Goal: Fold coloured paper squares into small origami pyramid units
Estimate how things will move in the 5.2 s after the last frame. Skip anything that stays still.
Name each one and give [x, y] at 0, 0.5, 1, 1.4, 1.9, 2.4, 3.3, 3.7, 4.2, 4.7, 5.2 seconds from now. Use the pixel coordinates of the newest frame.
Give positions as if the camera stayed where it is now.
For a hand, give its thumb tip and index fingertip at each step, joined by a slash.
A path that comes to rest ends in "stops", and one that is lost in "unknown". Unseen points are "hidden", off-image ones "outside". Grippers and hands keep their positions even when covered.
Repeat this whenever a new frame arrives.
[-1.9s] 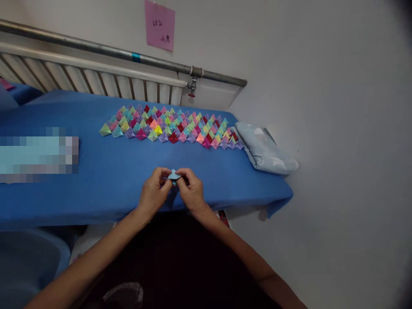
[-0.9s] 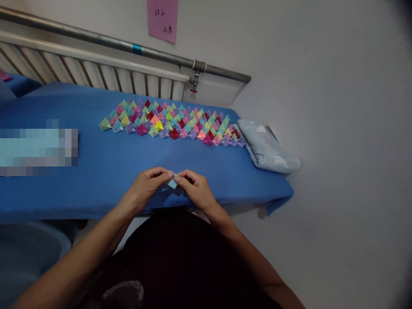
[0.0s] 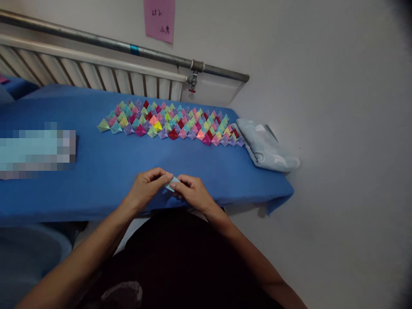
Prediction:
left hand: [174, 175]/[171, 181] [174, 181]/[169, 185] [174, 182]/[168, 188] [173, 183]/[166, 192] [172, 186]/[165, 194] [174, 183]/[165, 193] [166, 188]/[167, 189] [168, 195]/[177, 191] [168, 194]/[171, 192] [170, 192]/[170, 192] [169, 188]/[166, 193]
right hand: [170, 183]/[174, 190] [170, 180]/[171, 186] [170, 183]/[175, 191] [174, 181]/[178, 190] [173, 188]/[172, 187] [173, 188]/[173, 184] [176, 190]/[170, 189] [179, 199]/[170, 193] [175, 196]/[171, 194] [175, 193]/[171, 194] [176, 188]/[175, 190]

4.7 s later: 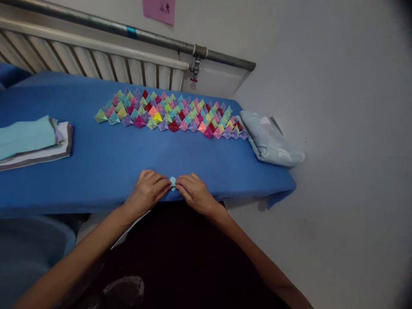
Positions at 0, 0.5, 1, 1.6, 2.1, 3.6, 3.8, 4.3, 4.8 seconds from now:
left hand: [171, 185]/[171, 185] [170, 181]/[166, 186] [168, 178]/[165, 182] [167, 177]/[168, 176] [165, 185]/[173, 177] [157, 192]/[168, 184] [158, 192]/[168, 183] [158, 182]/[166, 180] [164, 178]/[167, 179]
right hand: [176, 186]/[172, 187] [177, 181]/[175, 183] [177, 178]/[176, 182] [177, 177]/[178, 180] [176, 182]/[171, 181] [172, 189]/[169, 182] [172, 190]/[169, 182] [171, 191]/[166, 183] [181, 185]/[175, 179]

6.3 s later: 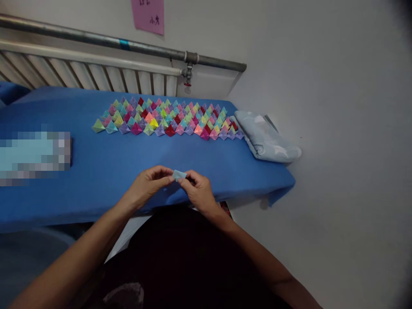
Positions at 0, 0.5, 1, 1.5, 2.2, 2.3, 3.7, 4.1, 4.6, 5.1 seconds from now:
light blue origami paper: [179, 176] [175, 184] [173, 191] [173, 188] [172, 188] [172, 189] [174, 189] [170, 189] stops
left hand: [176, 177]/[174, 174] [170, 181]/[174, 182] [169, 196]/[173, 195] [169, 193]/[171, 192] [169, 187]/[167, 190] [169, 186]/[166, 191] [168, 186]/[167, 189] [168, 186]/[166, 190] [165, 189]/[166, 191] [164, 190]/[164, 192]
right hand: [178, 178]/[180, 183] [177, 183]/[176, 188] [177, 195]/[174, 192] [177, 191]/[176, 192] [177, 184]/[179, 191] [177, 184]/[179, 190] [181, 187]/[180, 186] [172, 187]/[171, 186] [171, 190]/[170, 185] [171, 191]/[170, 185]

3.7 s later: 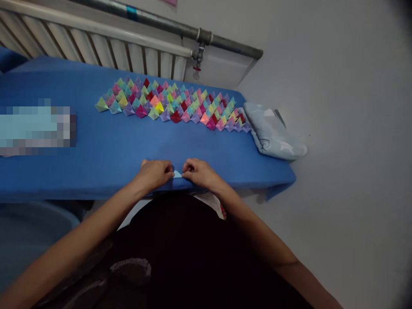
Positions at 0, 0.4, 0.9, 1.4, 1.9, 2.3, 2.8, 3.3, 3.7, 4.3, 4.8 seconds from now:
right hand: [184, 173]/[184, 172] [176, 172]/[175, 171] [175, 175]/[174, 170] [174, 176]/[174, 170] [174, 176]/[174, 171] [177, 175]/[177, 169] [178, 176]/[179, 170] [183, 176]/[185, 170] [184, 177]/[186, 172] [185, 176]/[180, 173] [180, 174]/[179, 174]

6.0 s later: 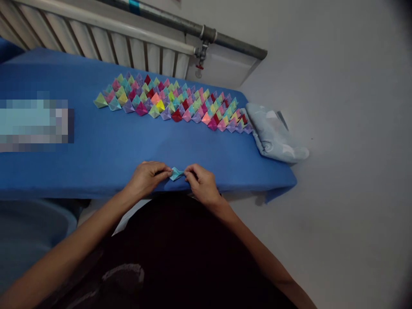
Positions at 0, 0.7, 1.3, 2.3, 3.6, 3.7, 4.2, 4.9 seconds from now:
light blue origami paper: [176, 173] [173, 174] [173, 171] [174, 144] [172, 122] [172, 120] [174, 123] [175, 126]
left hand: [171, 171]/[172, 176] [170, 173]/[172, 176] [173, 172]/[171, 167] [170, 140]/[175, 141] [173, 118]/[172, 119] [172, 118]/[171, 118] [174, 117]/[174, 118] [175, 121]/[175, 126]
right hand: [186, 172]/[184, 176] [178, 172]/[174, 175] [179, 172]/[174, 174] [177, 151]/[174, 152] [181, 119]/[181, 120] [176, 124]/[177, 122] [180, 122]/[178, 125] [180, 126]/[175, 127]

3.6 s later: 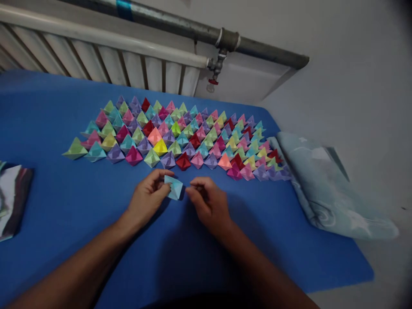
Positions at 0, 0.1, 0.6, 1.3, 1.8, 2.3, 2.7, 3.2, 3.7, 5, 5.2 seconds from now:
light blue origami paper: [173, 187] [172, 186] [175, 197] [178, 194] [176, 203] [177, 204] [178, 202] [178, 201] [176, 197] [183, 201] [183, 202]
left hand: [173, 183]/[173, 177] [172, 183]/[172, 176] [176, 186]/[176, 179] [177, 188]/[177, 190] [174, 192]/[177, 194] [176, 192]/[175, 196] [181, 194]/[180, 194] [181, 194]/[179, 195] [169, 194]/[168, 196] stops
right hand: [186, 189]/[187, 187] [178, 199]/[180, 194] [186, 192]/[182, 196] [185, 191]/[177, 191] [182, 193]/[178, 199] [180, 194]/[181, 202] [183, 191]/[180, 197] [183, 191]/[180, 196] [188, 190]/[186, 189] [195, 200]/[185, 204] [184, 199]/[188, 204]

